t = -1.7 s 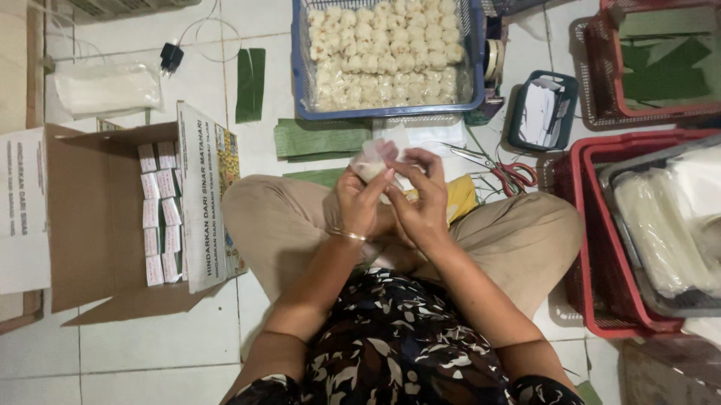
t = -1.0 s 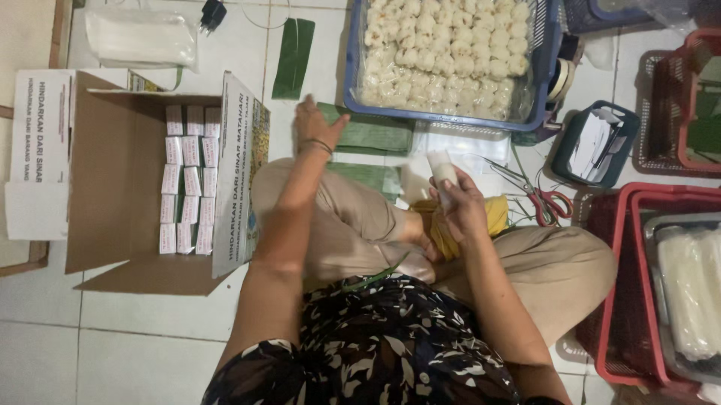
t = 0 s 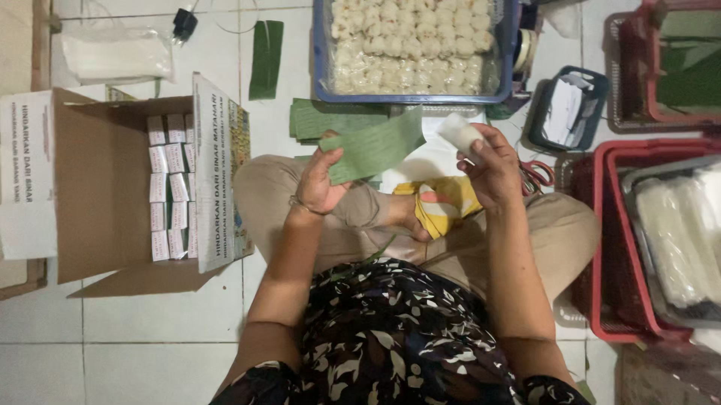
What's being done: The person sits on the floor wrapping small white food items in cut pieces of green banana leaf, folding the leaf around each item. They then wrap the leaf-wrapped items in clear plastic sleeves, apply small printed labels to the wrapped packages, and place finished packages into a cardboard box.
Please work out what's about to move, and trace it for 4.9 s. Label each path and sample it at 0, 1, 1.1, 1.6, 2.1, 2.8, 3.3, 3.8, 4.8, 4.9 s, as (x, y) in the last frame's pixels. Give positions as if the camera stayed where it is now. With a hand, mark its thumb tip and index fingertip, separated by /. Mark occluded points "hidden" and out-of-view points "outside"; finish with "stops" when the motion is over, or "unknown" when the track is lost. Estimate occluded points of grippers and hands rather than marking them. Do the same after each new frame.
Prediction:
white food item in clear film: (460, 134) (421, 160) (434, 160) stops
green banana leaf strip: (372, 147) (403, 183) (411, 169) (426, 109) (469, 89) (534, 102) (550, 115) (554, 115) (565, 155) (564, 158)
red-handled scissors: (530, 173) (530, 173) (530, 173) (515, 164) (597, 198) (543, 251) (535, 251) (533, 246) (539, 255) (538, 252)
left hand: (337, 152)/(338, 139) (380, 188)/(361, 142) (381, 176)/(373, 130) (411, 171)/(405, 113) (440, 161)/(444, 87) (472, 170)/(492, 88) (481, 179)/(508, 97) (484, 182)/(512, 97) (487, 210)/(526, 137) (486, 210)/(525, 140)
right hand: (476, 144)/(473, 128) (412, 155)/(418, 146) (440, 138)/(445, 137) (522, 169)/(524, 163) (593, 211)/(604, 214) (522, 286)/(489, 247) (499, 279)/(488, 254) (495, 276)/(491, 259) stops

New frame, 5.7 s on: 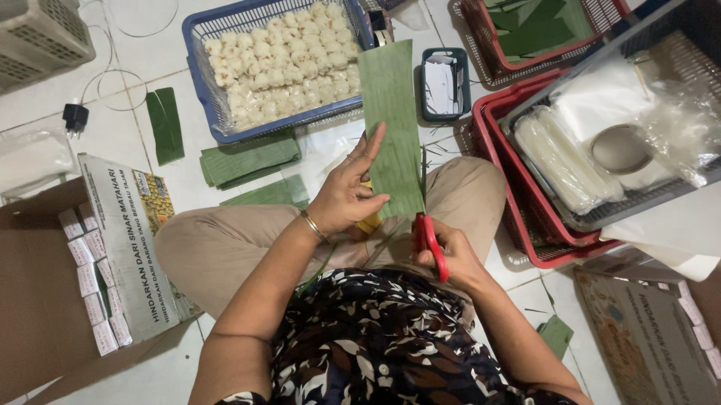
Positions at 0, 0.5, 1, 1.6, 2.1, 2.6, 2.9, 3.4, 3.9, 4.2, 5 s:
green banana leaf strip: (392, 128) (391, 128) (394, 133) (406, 151) (412, 158) (413, 163) (416, 175) (418, 189) (409, 200) (350, 197) (259, 205)
red-handled scissors: (425, 219) (425, 218) (426, 220) (429, 215) (434, 214) (435, 209) (439, 207) (439, 207) (435, 197) (456, 117) (404, 148)
left hand: (384, 198)/(383, 128) (383, 198)/(381, 127) (383, 203)/(383, 133) (386, 218)/(396, 150) (390, 224)/(402, 157) (390, 228)/(406, 169) (395, 236)/(409, 172) (395, 248)/(411, 191) (384, 256)/(402, 197) (341, 236)/(336, 179) (240, 221)/(235, 215)
right hand: (414, 259)/(415, 239) (413, 254)/(418, 243) (416, 257)/(416, 245) (415, 249)/(418, 242) (423, 254)/(423, 241) (418, 241)/(424, 239) (420, 240)/(426, 237) (423, 244)/(424, 237) (420, 227)/(422, 230) (444, 135)/(446, 147) (403, 147)/(404, 142)

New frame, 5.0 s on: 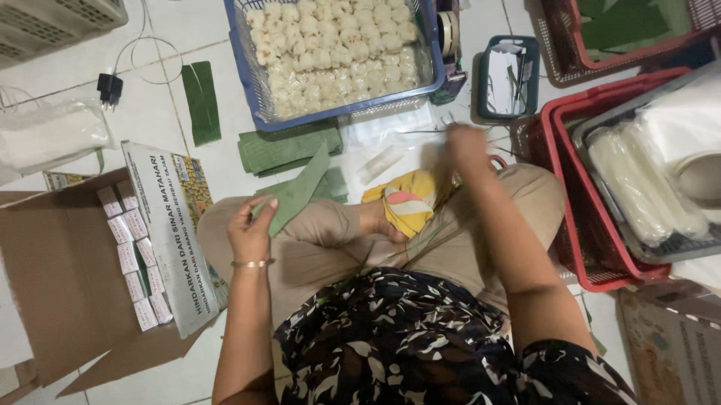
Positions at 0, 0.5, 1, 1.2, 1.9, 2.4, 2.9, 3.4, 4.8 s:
white food item in clear film: (381, 162) (370, 158) (427, 138) (394, 182) (355, 198) hidden hidden hidden hidden
green banana leaf strip: (293, 189) (327, 158) (357, 156) (353, 159) (370, 155) (381, 140) (385, 158) (390, 164) (400, 144)
clear plastic sleeve: hidden hidden hidden hidden hidden hidden hidden (378, 127) (350, 125)
left hand: (274, 204)/(268, 197) (292, 171)/(285, 160) (321, 162)/(316, 156) (334, 156)/(330, 154) (322, 171)/(356, 129) (383, 169)/(361, 127) (381, 167)/(374, 135) (380, 162)/(375, 145) (328, 122)/(327, 117)
right hand: (448, 137)/(449, 132) (378, 160)/(373, 149) (436, 142)/(429, 122) (411, 169)/(401, 150) (369, 176)/(371, 159) (393, 161)/(406, 128) (390, 171)/(391, 152) (389, 172)/(406, 157) (390, 133)/(399, 117)

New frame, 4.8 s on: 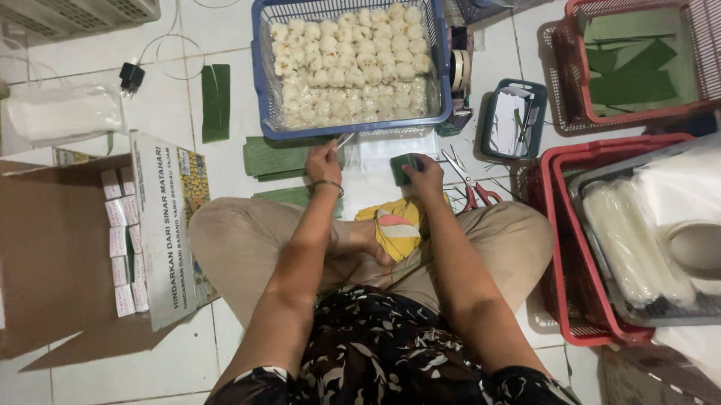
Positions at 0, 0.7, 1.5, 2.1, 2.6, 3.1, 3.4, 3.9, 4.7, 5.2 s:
green banana leaf strip: (404, 169) (373, 173) (357, 191) (338, 207) (339, 211) (339, 205) (337, 197) (342, 197) (336, 199) (375, 204)
clear plastic sleeve: (358, 144) (362, 172) (362, 192) (338, 207) (341, 210) (342, 204) (337, 196) (342, 196) (336, 199) (375, 204)
small printed paper label: hidden hidden hidden hidden hidden (506, 128) (531, 119) (375, 201) (342, 184) hidden
left hand: (337, 138)/(337, 133) (353, 173)/(353, 165) (366, 188)/(354, 162) (345, 203)/(348, 187) (345, 205)/(348, 187) (343, 201)/(343, 186) (342, 189)/(333, 174) (353, 198)/(341, 163) (347, 194)/(334, 163) (364, 194)/(364, 188)
right hand: (396, 157)/(407, 143) (382, 174)/(393, 164) (376, 189)/(375, 185) (501, 123)/(505, 121) (495, 131)/(506, 132) (515, 120)/(518, 119) (523, 119)/(529, 115) (378, 194)/(375, 186) (346, 230)/(354, 189) (389, 194)/(390, 180)

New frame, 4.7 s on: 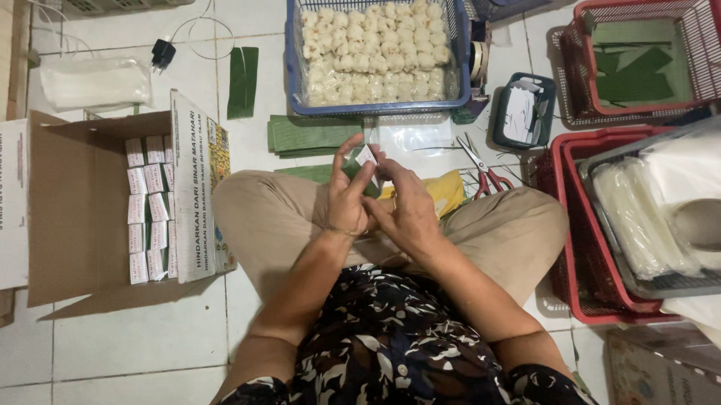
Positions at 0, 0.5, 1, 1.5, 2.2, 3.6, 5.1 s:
green banana leaf strip: (360, 172) (391, 188) (389, 179) (398, 158) (396, 175) hidden hidden
clear plastic sleeve: (360, 172) (391, 188) (389, 179) (398, 158) (396, 175) hidden hidden
left hand: (370, 169)/(358, 141) (380, 179)/(380, 173) (375, 169)/(374, 165) (389, 161)/(381, 150) (399, 177)/(394, 167) (181, 147)/(163, 155) (390, 148)/(369, 136)
right hand: (370, 200)/(382, 158) (406, 177)/(408, 165) (475, 92)/(473, 95) (478, 117)/(480, 115) (409, 172)/(419, 152) (260, 263)/(241, 259) (428, 151)/(424, 147)

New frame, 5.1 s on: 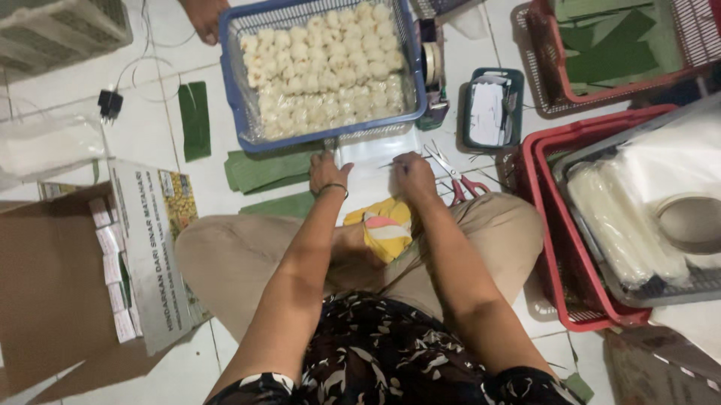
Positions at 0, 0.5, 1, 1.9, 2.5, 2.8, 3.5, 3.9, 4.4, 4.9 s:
translucent plastic sheet: (370, 189) (370, 189) (360, 175) (349, 189) (337, 195) (341, 187) (235, 41) (268, 61) (262, 91) (330, 178)
white food item: hidden hidden hidden hidden hidden hidden hidden hidden (295, 121) (342, 180)
left hand: (356, 159)/(333, 150) (352, 154)/(341, 145) (342, 155)/(342, 154) (331, 173)/(327, 174) (324, 176)/(325, 177) (324, 186)/(322, 185) (282, 43)/(286, 12) (308, 102)/(305, 92) (297, 126)/(298, 117) (343, 169)/(338, 167)
right hand: (393, 158)/(390, 154) (370, 162)/(384, 126) (371, 172)/(372, 170) (377, 159)/(384, 134) (352, 196)/(358, 194) (355, 186)/(357, 181) (362, 184)/(359, 185) (362, 196)/(359, 196) (362, 192)/(359, 190) (348, 195)/(349, 163)

